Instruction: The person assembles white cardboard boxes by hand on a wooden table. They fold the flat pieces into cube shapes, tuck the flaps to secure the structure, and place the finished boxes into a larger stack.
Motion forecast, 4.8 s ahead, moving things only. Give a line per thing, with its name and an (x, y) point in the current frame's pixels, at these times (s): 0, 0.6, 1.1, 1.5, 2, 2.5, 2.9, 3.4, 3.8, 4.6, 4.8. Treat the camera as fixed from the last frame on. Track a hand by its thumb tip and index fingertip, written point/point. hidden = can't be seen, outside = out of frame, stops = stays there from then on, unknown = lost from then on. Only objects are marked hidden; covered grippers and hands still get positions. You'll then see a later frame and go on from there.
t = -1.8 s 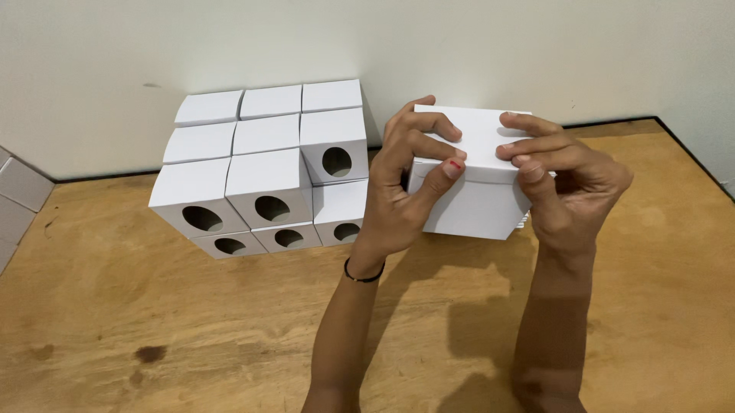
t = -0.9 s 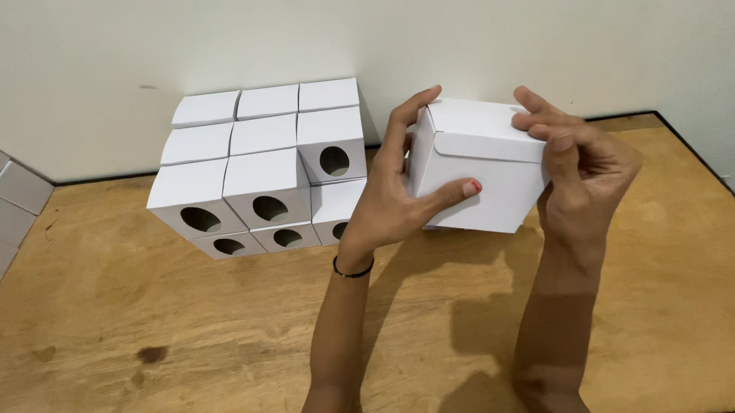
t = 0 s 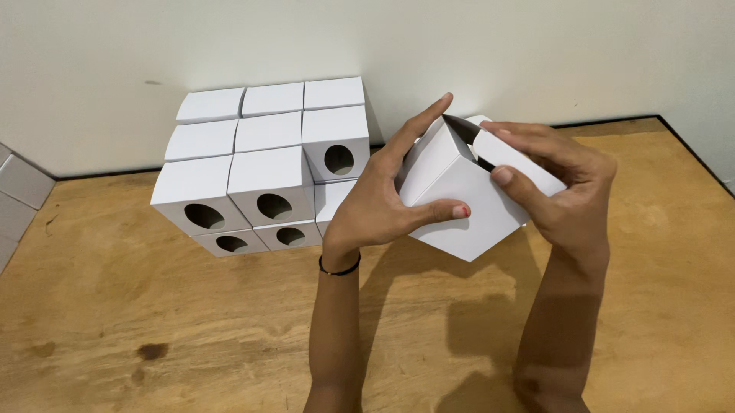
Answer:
white cardboard box with oval window: (473, 189) (474, 192) (476, 178) (469, 150) (468, 105) (454, 131) (409, 146) (347, 172) (344, 176) stops
left hand: (471, 207)/(448, 96) (466, 192)/(464, 115) (447, 162)/(446, 109) (426, 138)/(416, 91) (484, 202)/(406, 72) (411, 150)/(416, 105) (363, 163)/(362, 114) (296, 175)/(307, 136) (302, 170)/(300, 149) (302, 176)/(303, 168) (301, 176)/(303, 169)
right hand: (494, 167)/(499, 134) (508, 170)/(491, 148) (513, 160)/(506, 121) (506, 163)/(529, 86) (478, 149)/(546, 86) (505, 126)/(535, 70) (443, 152)/(456, 112) (370, 184)/(381, 158) (365, 191)/(375, 168) stops

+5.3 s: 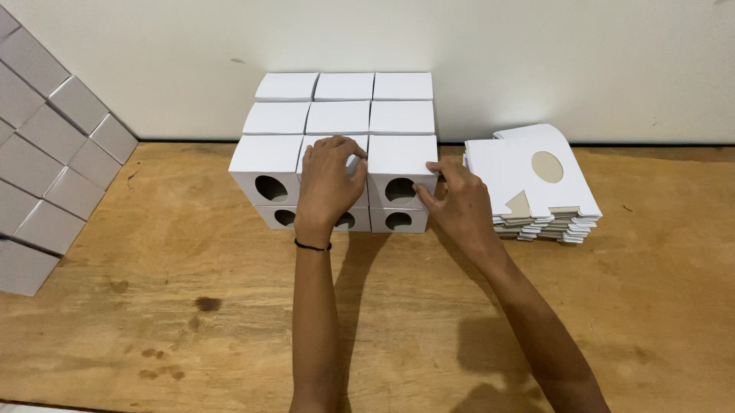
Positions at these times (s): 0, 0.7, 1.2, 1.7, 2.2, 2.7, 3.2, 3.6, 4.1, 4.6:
white die-cut cardboard box blank: (533, 173) (533, 173) (533, 173) (533, 173) (519, 173) (532, 167) (557, 144) (591, 119) (587, 119) (589, 135)
left hand: (362, 165)/(366, 157) (366, 167)/(373, 154) (371, 155)/(376, 138) (540, 199)/(541, 195) (511, 180)/(490, 161) (515, 179)/(491, 160) (523, 158)/(487, 131) (540, 130)/(535, 98) (504, 110)/(471, 144) (503, 110)/(514, 127)
right hand: (419, 188)/(431, 167) (422, 189)/(430, 162) (452, 185)/(465, 154) (558, 178)/(573, 159) (554, 171)/(578, 167) (566, 170)/(583, 170) (613, 145)/(608, 149) (677, 120)/(660, 131) (701, 122)/(685, 136) (712, 124)/(700, 125)

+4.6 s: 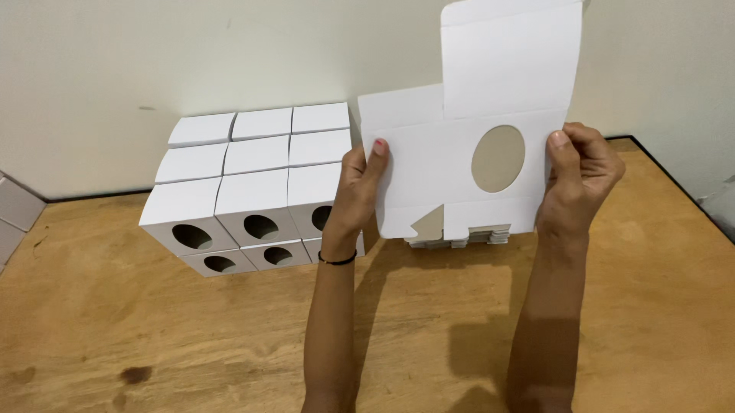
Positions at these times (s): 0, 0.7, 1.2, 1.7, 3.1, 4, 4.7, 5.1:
white die-cut cardboard box blank: (465, 155) (452, 121) (456, 162) (465, 197) (464, 165) (465, 130) (428, 130) (418, 140)
left hand: (382, 142)/(400, 155) (440, 204)/(443, 178) (452, 219)/(452, 120) (451, 227)/(423, 102) (374, 139)/(364, 179) (364, 133)/(352, 170) (423, 152)/(342, 92) (395, 133)/(396, 104)
right hand: (558, 135)/(550, 136) (421, 195)/(468, 114) (434, 263)/(455, 134) (451, 248)/(474, 146) (502, 140)/(513, 130) (546, 128)/(554, 179) (484, 161)/(487, 195) (468, 238)/(468, 150)

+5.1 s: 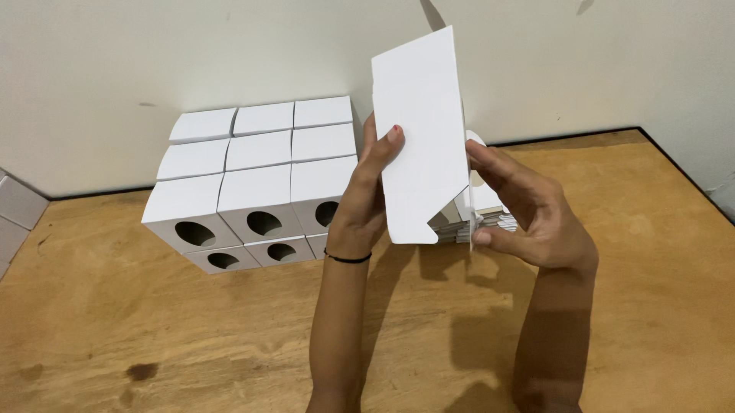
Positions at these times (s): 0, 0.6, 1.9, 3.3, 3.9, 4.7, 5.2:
white die-cut cardboard box blank: (423, 135) (449, 132) (547, 119) (471, 95) (479, 96) (492, 97) (475, 105)
left hand: (398, 129)/(399, 99) (417, 134)/(414, 104) (487, 168)/(407, 112) (437, 152)/(390, 108) (423, 144)/(390, 123) (458, 181)/(381, 94) (456, 173)/(423, 104)
right hand: (474, 236)/(473, 146) (460, 182)/(491, 114) (535, 128)/(549, 109) (493, 147)/(488, 176) (508, 159)/(496, 166) (536, 139)/(534, 173) (486, 141)/(496, 158)

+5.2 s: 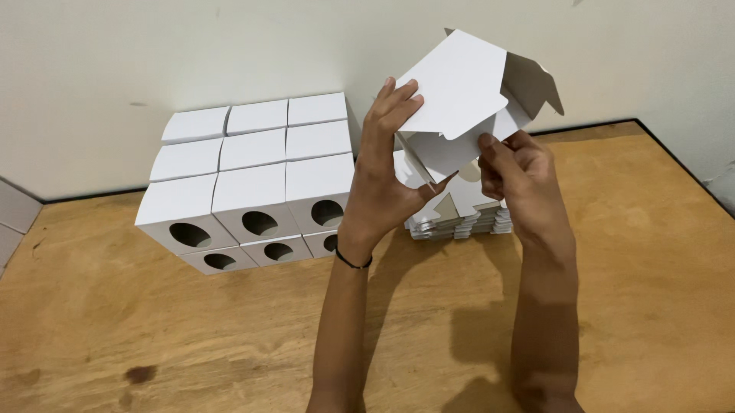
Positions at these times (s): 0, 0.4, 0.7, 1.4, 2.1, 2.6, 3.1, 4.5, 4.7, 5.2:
white die-cut cardboard box blank: (471, 101) (477, 109) (473, 106) (480, 141) (486, 149) (488, 146) (487, 147) (461, 130) (460, 133) (464, 139)
left hand: (452, 170)/(418, 100) (482, 192)/(416, 96) (475, 176)/(411, 101) (483, 199)/(459, 127) (489, 208)/(471, 136) (485, 213)/(471, 140) (490, 212)/(474, 136) (462, 196)/(426, 120) stops
right hand: (482, 137)/(492, 154) (506, 137)/(529, 172) (518, 136)/(516, 157) (524, 132)/(531, 122) (535, 117)/(528, 115) (546, 113)/(538, 100) (555, 135)/(536, 117) (521, 139)/(505, 123) (519, 142)/(520, 106) (522, 149)/(523, 101)

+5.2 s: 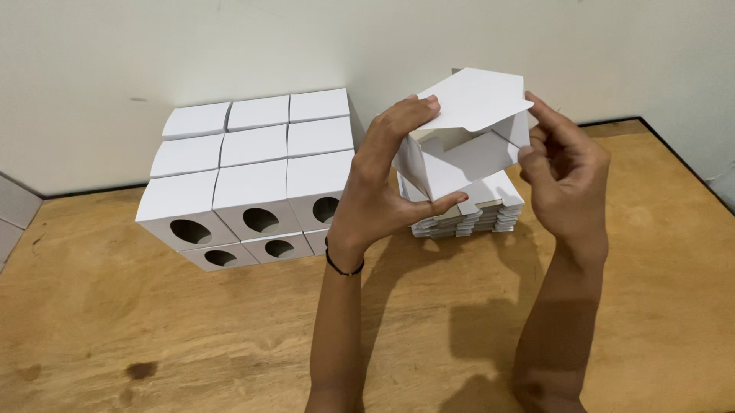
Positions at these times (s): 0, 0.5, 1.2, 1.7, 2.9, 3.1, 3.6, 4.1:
white die-cut cardboard box blank: (469, 134) (503, 171) (493, 167) (492, 165) (514, 155) (516, 156) (495, 167) (491, 169)
left hand: (468, 197)/(433, 112) (486, 239)/(458, 108) (468, 157)/(436, 131) (444, 145)/(451, 114) (451, 151)/(463, 119) (451, 151)/(463, 121) (446, 142)/(456, 114) (441, 141)/(450, 116)
right hand: (527, 145)/(529, 96) (556, 126)/(555, 151) (546, 139)/(543, 154) (546, 144)/(544, 160) (579, 144)/(576, 158) (575, 150)/(574, 164) (538, 149)/(538, 160) (535, 154)/(537, 165)

